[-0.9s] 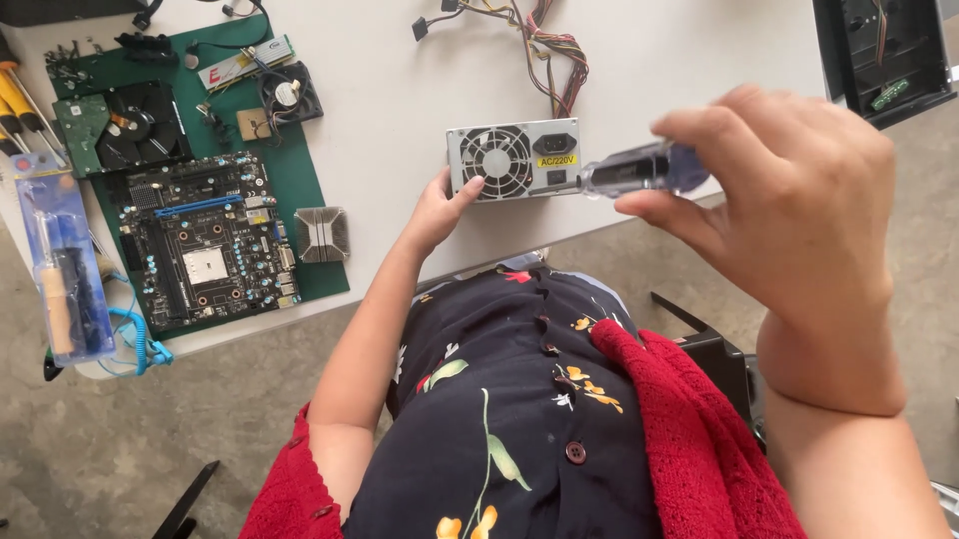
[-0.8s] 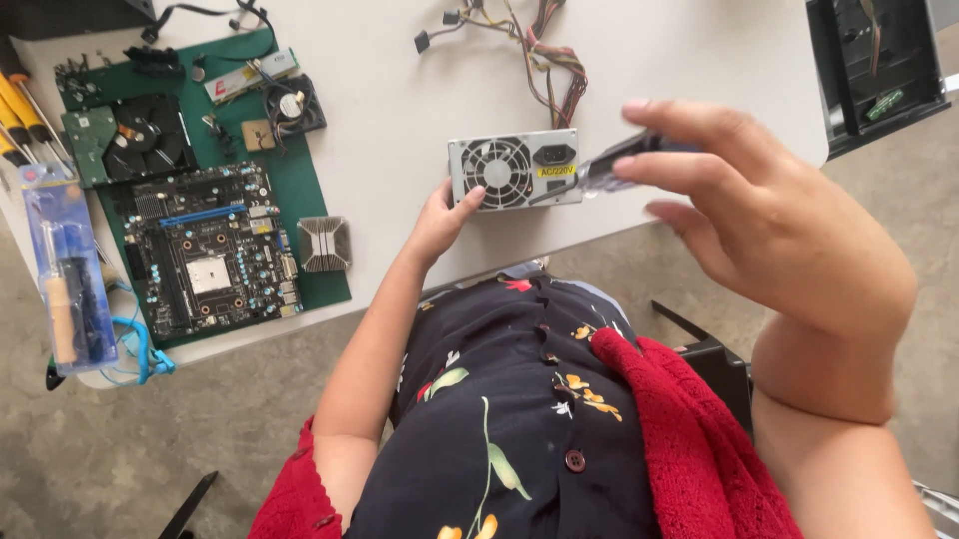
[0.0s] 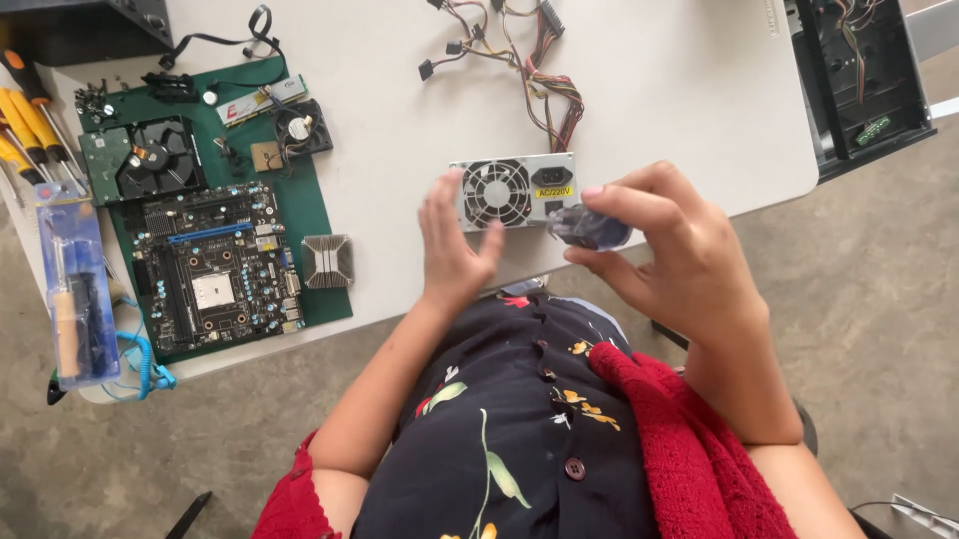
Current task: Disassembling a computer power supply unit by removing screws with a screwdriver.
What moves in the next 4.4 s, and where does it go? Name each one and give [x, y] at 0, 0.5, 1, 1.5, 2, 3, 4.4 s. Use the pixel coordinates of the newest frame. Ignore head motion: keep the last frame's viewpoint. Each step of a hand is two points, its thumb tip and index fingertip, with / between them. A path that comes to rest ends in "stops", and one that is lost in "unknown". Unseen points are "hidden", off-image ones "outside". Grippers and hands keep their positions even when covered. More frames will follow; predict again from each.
screwdriver with clear blue handle: [578, 226] [541, 236] [547, 237] [538, 227] [583, 237] [621, 199] [622, 187]
left hand: [495, 223]/[458, 174] [540, 224]/[555, 222] [548, 222]/[559, 224] [541, 220]/[550, 223] [563, 233]/[572, 214] [529, 233]/[548, 185] [531, 232]/[549, 185]
right hand: [569, 253]/[599, 194] [624, 312]/[612, 299] [621, 338]/[601, 329] [605, 309]/[600, 304] [586, 274]/[581, 231] [643, 233]/[643, 194] [661, 228]/[670, 149]

